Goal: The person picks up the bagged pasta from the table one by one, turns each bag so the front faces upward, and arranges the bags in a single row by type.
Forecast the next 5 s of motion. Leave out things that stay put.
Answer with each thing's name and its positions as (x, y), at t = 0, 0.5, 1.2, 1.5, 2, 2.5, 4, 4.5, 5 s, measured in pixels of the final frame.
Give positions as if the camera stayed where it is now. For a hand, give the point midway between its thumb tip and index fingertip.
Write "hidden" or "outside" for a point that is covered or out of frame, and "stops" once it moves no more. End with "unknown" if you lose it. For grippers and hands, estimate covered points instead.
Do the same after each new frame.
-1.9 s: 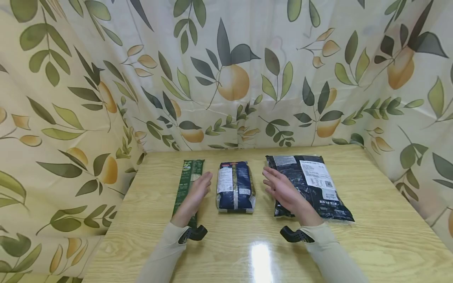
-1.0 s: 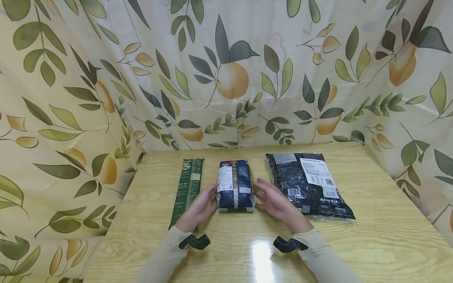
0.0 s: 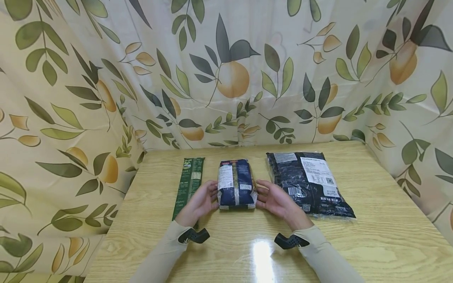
blue and clear Agnesi pasta bag: (236, 184) (237, 185) (237, 185) (237, 185) (238, 185) (242, 185) (250, 182) stops
left hand: (227, 184) (228, 185) (228, 184) (228, 185) (228, 184) (228, 185) (238, 187) stops
right hand: (265, 182) (262, 183) (263, 182) (260, 182) (263, 182) (265, 180) (271, 174) stops

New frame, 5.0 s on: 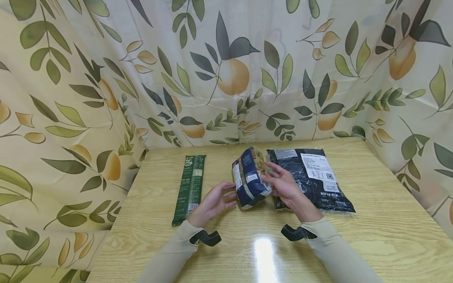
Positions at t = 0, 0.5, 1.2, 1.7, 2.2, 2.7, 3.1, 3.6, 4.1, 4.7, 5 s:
blue and clear Agnesi pasta bag: (251, 177) (249, 178) (245, 178) (241, 178) (237, 178) (233, 179) (231, 179) (229, 180) (227, 180) stops
left hand: (242, 185) (241, 186) (240, 185) (238, 186) (238, 185) (235, 183) (235, 182) (234, 183) (232, 184) stops
right hand: (271, 168) (267, 170) (262, 170) (257, 171) (251, 174) (248, 178) (244, 183) (242, 185) (244, 186) (253, 181) (255, 182)

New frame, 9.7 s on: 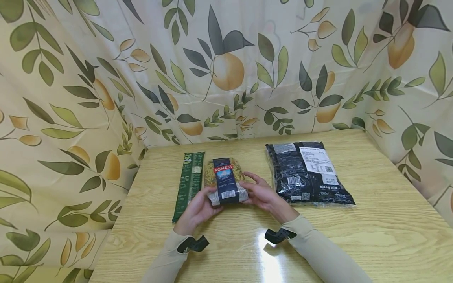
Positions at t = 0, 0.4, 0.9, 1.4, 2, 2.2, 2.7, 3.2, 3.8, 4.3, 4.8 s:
blue and clear Agnesi pasta bag: (225, 180) (227, 179) (229, 178) (231, 177) (234, 176) stops
left hand: (227, 187) (225, 186) (229, 186) (230, 185) (233, 184) (234, 183) (236, 183) (236, 183) (232, 181) (227, 177) (232, 156)
right hand: (251, 177) (252, 177) (254, 176) (256, 176) (259, 175) (259, 175) (261, 175) (261, 178) (260, 177) (267, 165) (292, 141)

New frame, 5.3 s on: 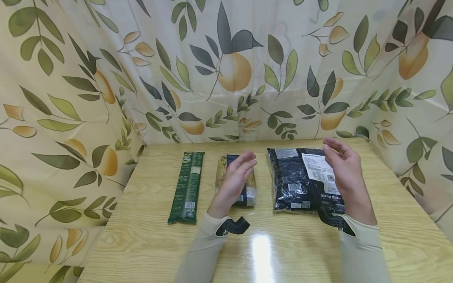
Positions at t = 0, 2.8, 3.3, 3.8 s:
left hand: (262, 156) (286, 184) unknown
right hand: (331, 140) (338, 167) stops

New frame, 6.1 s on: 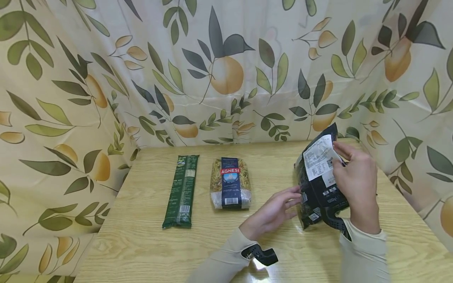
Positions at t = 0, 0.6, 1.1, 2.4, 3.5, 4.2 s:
large black pasta bag: (321, 177) (312, 176) (303, 177) (283, 182) stops
left hand: (307, 191) (302, 186) (297, 182) (287, 180) stops
right hand: (345, 150) (324, 151) (302, 161) (322, 165) (313, 170) (313, 167)

